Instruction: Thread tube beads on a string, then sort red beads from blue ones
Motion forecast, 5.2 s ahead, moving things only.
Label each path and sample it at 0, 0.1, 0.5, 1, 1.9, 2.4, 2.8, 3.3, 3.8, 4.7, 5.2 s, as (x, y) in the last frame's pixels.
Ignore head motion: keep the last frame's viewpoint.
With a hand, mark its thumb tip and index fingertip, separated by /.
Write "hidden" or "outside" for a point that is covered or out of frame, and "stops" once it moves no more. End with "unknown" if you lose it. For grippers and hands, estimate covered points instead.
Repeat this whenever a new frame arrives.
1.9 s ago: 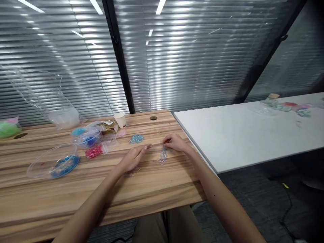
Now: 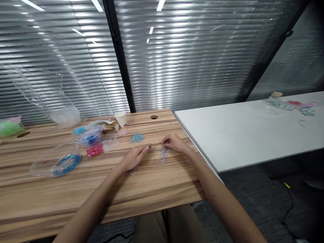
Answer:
left hand: (148, 148)/(152, 146) (149, 149)/(153, 147) (148, 149)/(152, 146) (148, 148)/(152, 146) (150, 150)/(153, 147) (150, 149)/(150, 152) (149, 147)/(149, 151) (150, 148)/(150, 151) (150, 150)/(149, 151) stops
right hand: (164, 146)/(162, 146) (164, 146)/(162, 146) (164, 146)/(162, 146) (165, 146)/(162, 146) (152, 149)/(152, 148) (149, 151)/(149, 150) stops

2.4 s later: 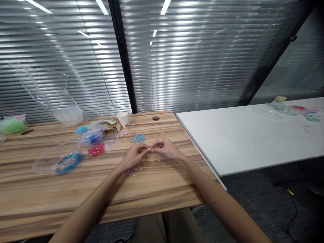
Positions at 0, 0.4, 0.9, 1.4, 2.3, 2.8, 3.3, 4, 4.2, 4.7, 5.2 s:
left hand: (152, 149)/(152, 152) (151, 147)/(150, 150) (152, 148)/(151, 150) (152, 150)/(150, 150) (152, 152)/(150, 151) (150, 150)/(148, 150) (142, 154)/(144, 156) (143, 150)/(143, 151) (138, 144)/(138, 144) (135, 143)/(136, 143) (134, 143)/(136, 142)
right hand: (151, 150)/(151, 149) (151, 149)/(150, 148) (152, 150)/(151, 148) (151, 150)/(150, 149) (151, 151)/(153, 149) (151, 151)/(152, 150) (154, 141)/(156, 142) (158, 135)/(158, 143) (159, 133)/(159, 141) stops

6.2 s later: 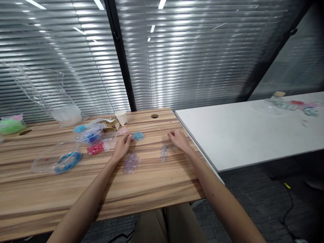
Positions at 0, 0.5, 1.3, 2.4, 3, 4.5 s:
left hand: (132, 135)/(134, 134) (162, 153)/(162, 141) (163, 155)/(166, 147) (161, 153)/(164, 147) (161, 153)/(163, 149) (149, 143)/(152, 143)
right hand: (170, 133)/(169, 138) (169, 143)/(169, 144) (164, 140)/(162, 140) (166, 143)/(164, 143) (162, 140)/(162, 140) (153, 141)/(150, 141)

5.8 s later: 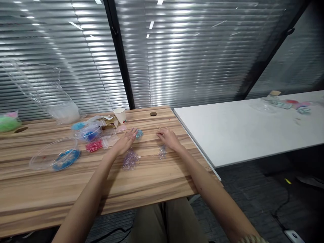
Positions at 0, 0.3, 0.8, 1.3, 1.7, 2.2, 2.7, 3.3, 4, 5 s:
left hand: (136, 136)/(139, 131) (137, 138)/(140, 134) (159, 157)/(164, 149) (157, 156)/(162, 148) (157, 154)/(159, 142) (159, 155)/(163, 144) (152, 149)/(153, 140) (153, 150)/(157, 148) (150, 146)/(153, 142) (126, 127)/(129, 128)
right hand: (158, 135)/(156, 137) (161, 132)/(158, 133) (164, 137)/(164, 137) (165, 140)/(164, 141) (165, 141)/(163, 142) (165, 144)/(162, 143) (163, 145)/(161, 144) (164, 143)/(162, 143) (164, 143)/(163, 143) (163, 146)/(161, 146)

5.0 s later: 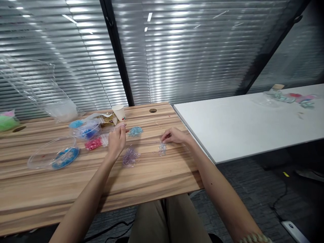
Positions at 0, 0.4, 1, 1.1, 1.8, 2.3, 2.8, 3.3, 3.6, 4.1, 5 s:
left hand: (124, 124)/(128, 126) (139, 130)/(144, 135) (157, 149)/(162, 141) (156, 149)/(162, 142) (154, 146)/(158, 140) (154, 147)/(159, 141) (155, 146)/(159, 144) (147, 138)/(150, 135) (152, 143)/(157, 138) (154, 146)/(158, 141) (153, 146)/(155, 148)
right hand: (163, 143)/(161, 142) (161, 143)/(160, 142) (161, 139)/(158, 140) (160, 140)/(158, 140) (160, 143)/(158, 141) (160, 141)/(158, 141) (159, 142)/(157, 142) (157, 142)/(155, 142) (158, 142)/(156, 142) (157, 139)/(154, 139) (160, 138)/(158, 138)

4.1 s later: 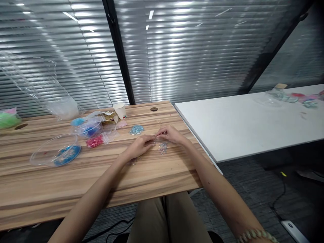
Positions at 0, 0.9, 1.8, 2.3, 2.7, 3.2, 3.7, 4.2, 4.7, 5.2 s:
left hand: (155, 144)/(159, 139) (154, 144)/(156, 146) (146, 150)/(147, 153) (147, 151)/(146, 153) (164, 154)/(169, 143) (161, 153)/(166, 143) (155, 148)/(158, 140) (152, 144)/(154, 137) (155, 144)/(159, 146) (159, 152)/(162, 149)
right hand: (158, 137)/(155, 137) (161, 136)/(159, 136) (161, 137)/(160, 138) (171, 133)/(170, 134) (176, 137)/(176, 137) (180, 133)/(179, 134) (173, 132)/(173, 133) (165, 135)/(167, 134) (167, 128)/(165, 129) (167, 129)/(165, 130)

